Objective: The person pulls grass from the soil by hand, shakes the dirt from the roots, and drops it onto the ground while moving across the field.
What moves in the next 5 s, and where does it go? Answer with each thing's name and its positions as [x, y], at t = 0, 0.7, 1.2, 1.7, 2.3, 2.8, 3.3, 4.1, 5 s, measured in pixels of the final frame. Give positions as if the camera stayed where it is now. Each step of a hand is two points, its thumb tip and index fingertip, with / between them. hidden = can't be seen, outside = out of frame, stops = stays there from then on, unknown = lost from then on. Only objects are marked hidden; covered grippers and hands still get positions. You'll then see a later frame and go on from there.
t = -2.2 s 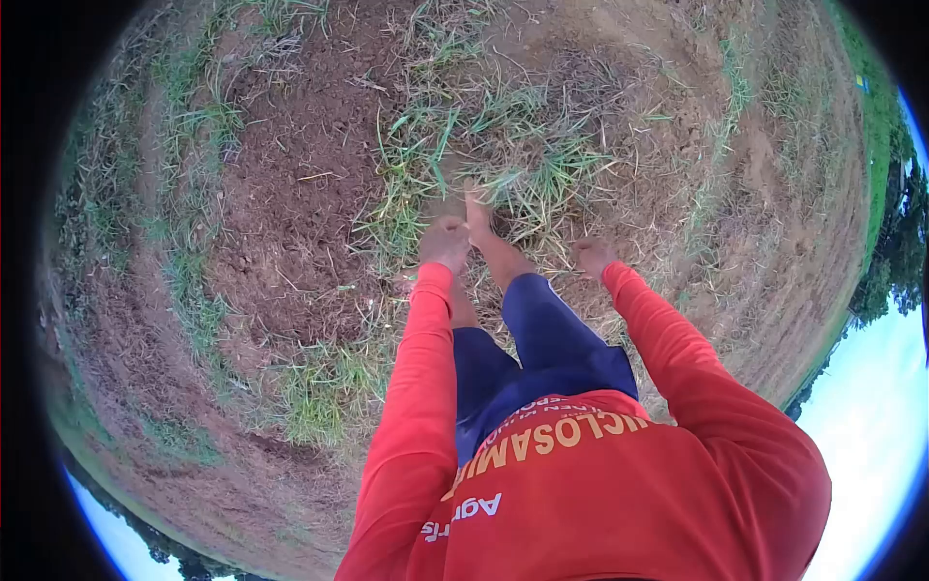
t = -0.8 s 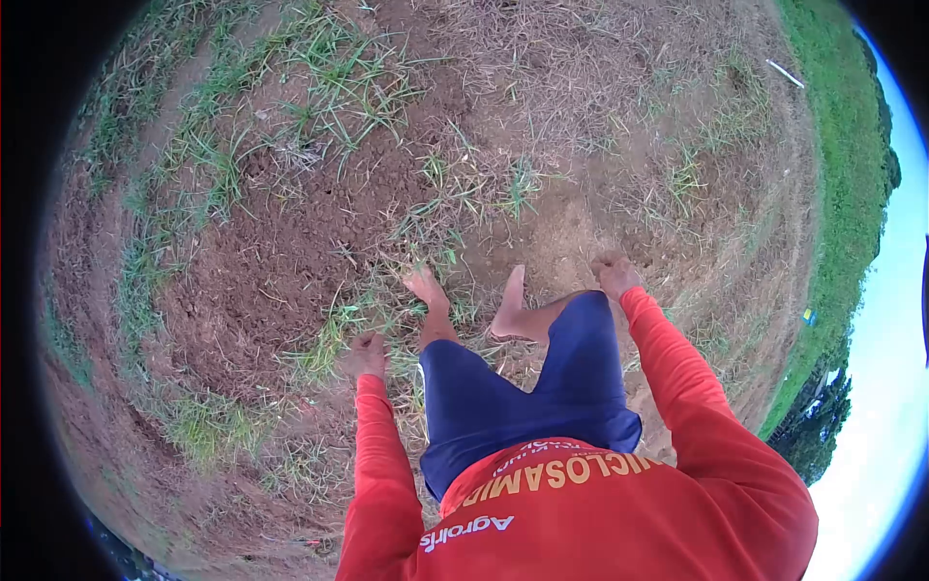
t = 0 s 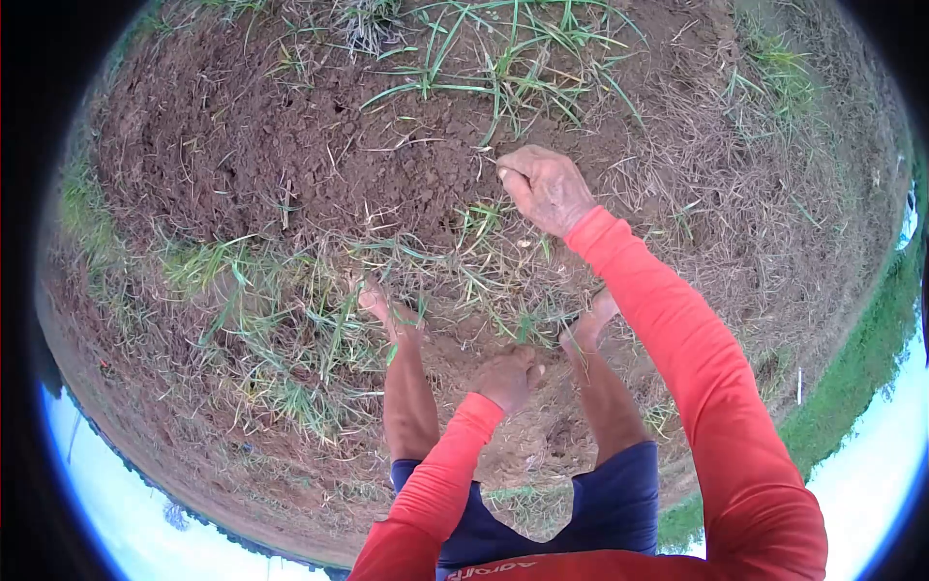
bunch of green grass with roots: [523, 80] [525, 46] [529, 72] [555, 36] [540, 67] [566, 66] [574, 61] [389, 277] [425, 274]
left hand: [545, 366]/[530, 354] [503, 339]/[494, 318] [500, 326]/[490, 305] [504, 314]/[494, 298] [501, 323]/[492, 308] [500, 324]/[491, 309] [484, 320]/[478, 305] [397, 287]/[420, 306] [419, 285]/[446, 313]
right hand: [512, 175]/[509, 169] [501, 80]/[511, 77] [525, 109]/[538, 110] [568, 55]/[582, 67] [519, 117]/[536, 110] [556, 96]/[580, 87] [570, 120]/[579, 121] [389, 103]/[394, 74] [441, 45]/[468, 37]

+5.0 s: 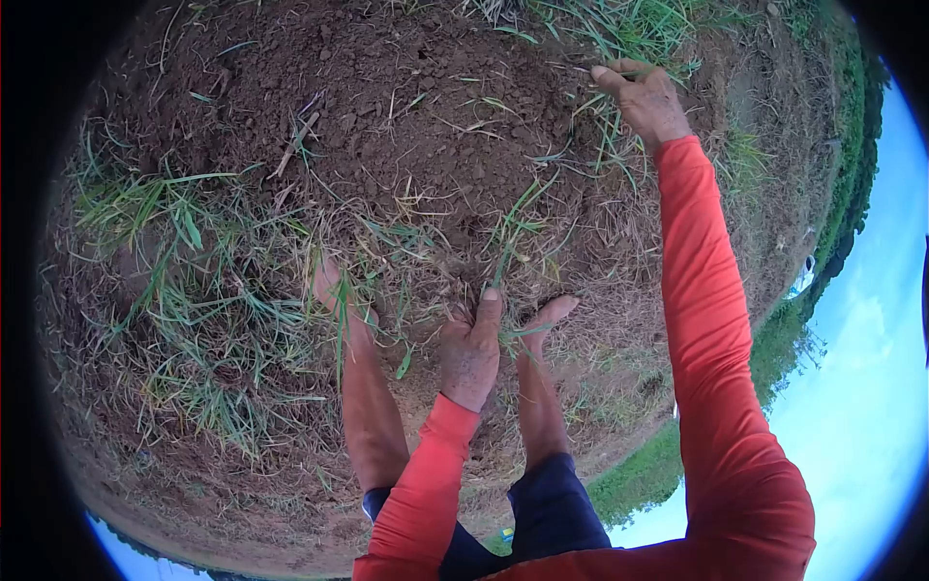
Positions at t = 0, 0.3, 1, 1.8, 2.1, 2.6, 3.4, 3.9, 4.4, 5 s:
bunch of green grass with roots: [491, 282] [498, 267] [492, 251] [516, 265] [511, 285] [459, 289] [471, 334] [215, 384] [227, 407] [227, 407]
left hand: [489, 293]/[500, 325] [487, 273]/[505, 293] [501, 269]/[492, 312] [532, 280]/[531, 292] [518, 296]/[522, 323] [449, 274]/[465, 285] [457, 291]/[437, 250] [190, 382]/[153, 389] [242, 348]/[220, 352] [235, 408]/[226, 412]
right hand: [601, 71]/[607, 72] [593, 140]/[590, 143] [540, 1]/outside [617, 36]/[631, 44] [610, 105]/[603, 110] [512, 313]/[506, 297] [529, 254]/[524, 190] [490, 194]/[490, 180] [488, 185]/[491, 169] [490, 171]/[493, 155]

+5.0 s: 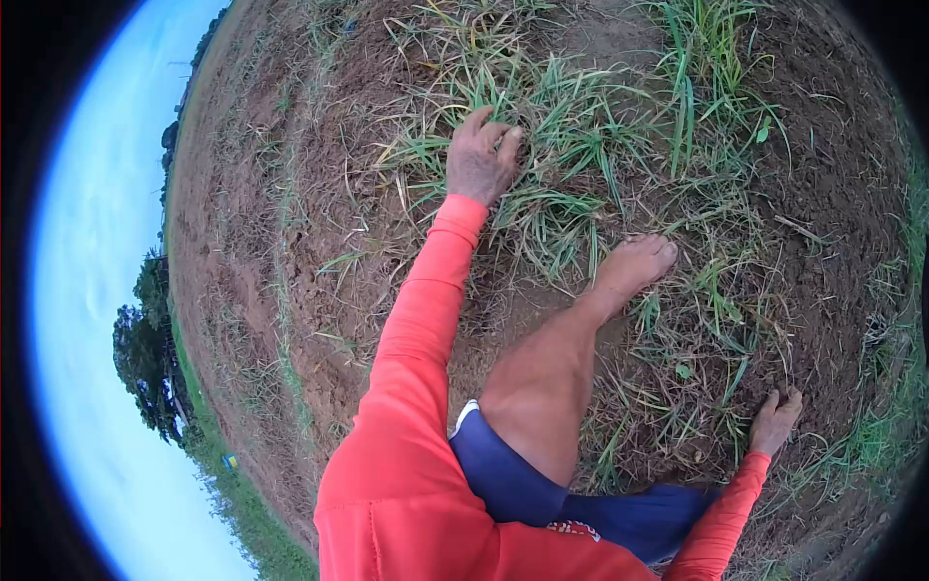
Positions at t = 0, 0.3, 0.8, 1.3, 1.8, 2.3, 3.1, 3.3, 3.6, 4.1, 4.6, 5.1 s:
leafy green grass clump: [472, 123] [475, 119] [471, 125] [473, 128] [475, 127] [474, 110] [630, 142] [592, 128] stops
left hand: [521, 136]/[507, 123] [445, 109]/[430, 111] [435, 125]/[421, 126] [426, 120]/[414, 121] [408, 125]/[396, 122] [369, 99]/[370, 102] [631, 208]/[620, 176] [575, 162]/[556, 141] [434, 191]/[426, 180] [415, 178]/[406, 177] [405, 174]/[396, 169] [410, 173]/[395, 168]

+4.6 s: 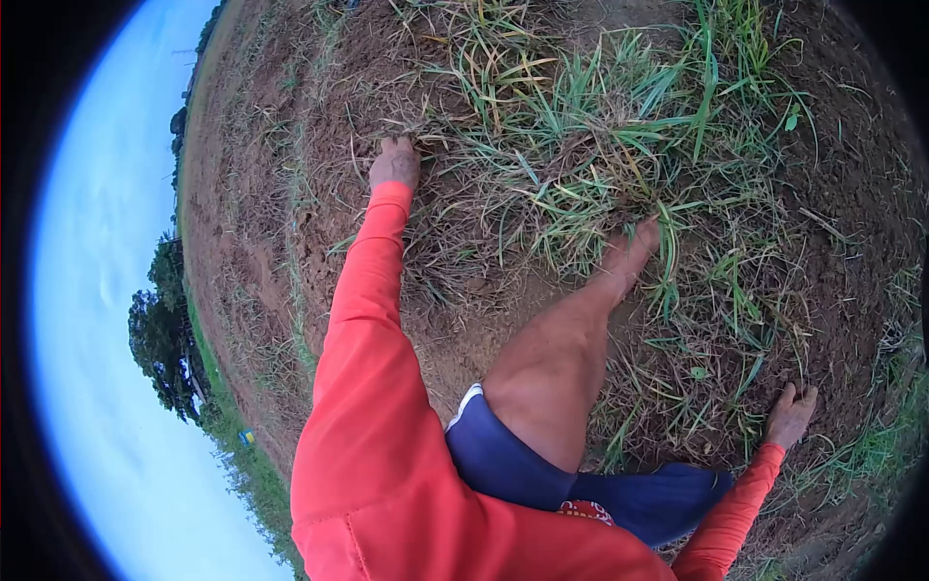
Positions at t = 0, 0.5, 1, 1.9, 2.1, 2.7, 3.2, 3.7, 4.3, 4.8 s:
yellowish grass tuft with roots: [404, 137] [408, 134] [402, 136] [304, 182] [297, 189] [564, 123] [625, 185] stops
left hand: [414, 151]/[405, 146] [419, 150]/[403, 144] [408, 146]/[393, 147] [314, 178]/[313, 182] [300, 176]/[307, 176] [498, 173]/[490, 156] [391, 140]/[385, 141] [409, 140]/[396, 127] [355, 113]/[354, 116] [337, 126]/[348, 131]

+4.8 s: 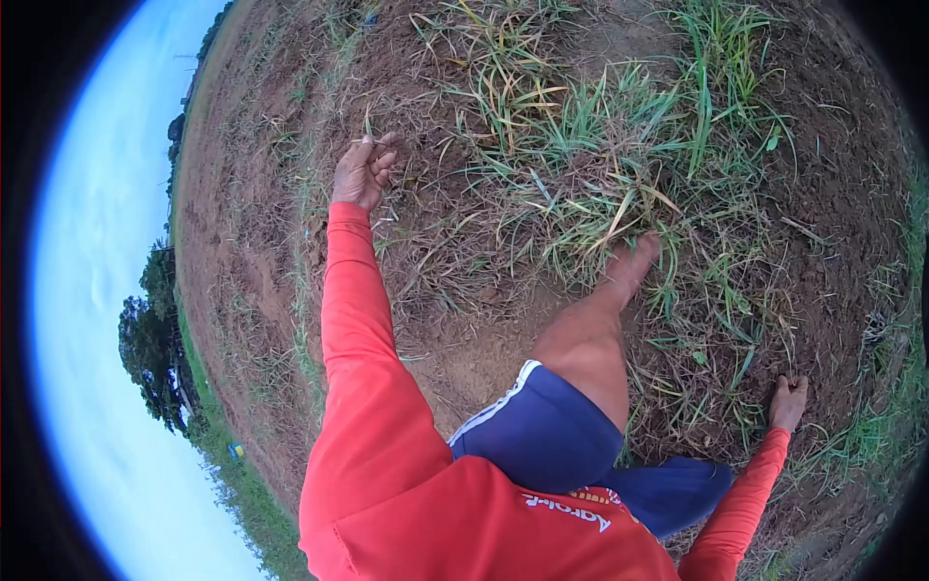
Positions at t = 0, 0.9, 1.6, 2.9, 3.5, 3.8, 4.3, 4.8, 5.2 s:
left hand: [372, 136]/[381, 142] [400, 146]/[394, 140] [454, 153]/[447, 150] [411, 132]/[404, 134] [433, 231]/[428, 236] [403, 278]/[399, 277] [397, 238]/[388, 238] [387, 241]/[377, 238] [344, 252]/[347, 241]

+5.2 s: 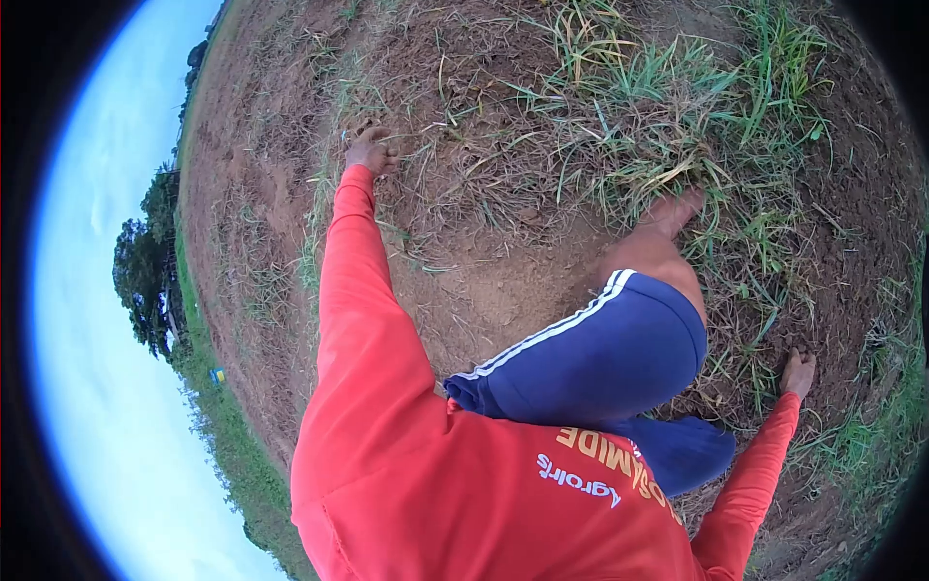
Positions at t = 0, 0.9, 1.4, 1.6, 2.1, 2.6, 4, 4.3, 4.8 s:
small thin grass sprig: hidden [395, 224] [398, 231] [401, 236] [398, 248] [407, 194] hidden hidden hidden
left hand: [390, 148]/[393, 139] [420, 239]/[404, 236] [416, 237]/[404, 235] [412, 241]/[402, 242] [388, 241]/[379, 253] [407, 177]/[410, 176] [884, 440]/[909, 387] [807, 445]/[821, 419] [810, 404]/[828, 384]
right hand: [795, 348]/[798, 358] [796, 349]/[801, 356] [796, 348]/[799, 358] [796, 347]/[799, 358] [796, 348]/[799, 358] [793, 348]/[797, 358] [781, 384]/[790, 377] [844, 375]/[846, 376] [868, 355]/[869, 358]

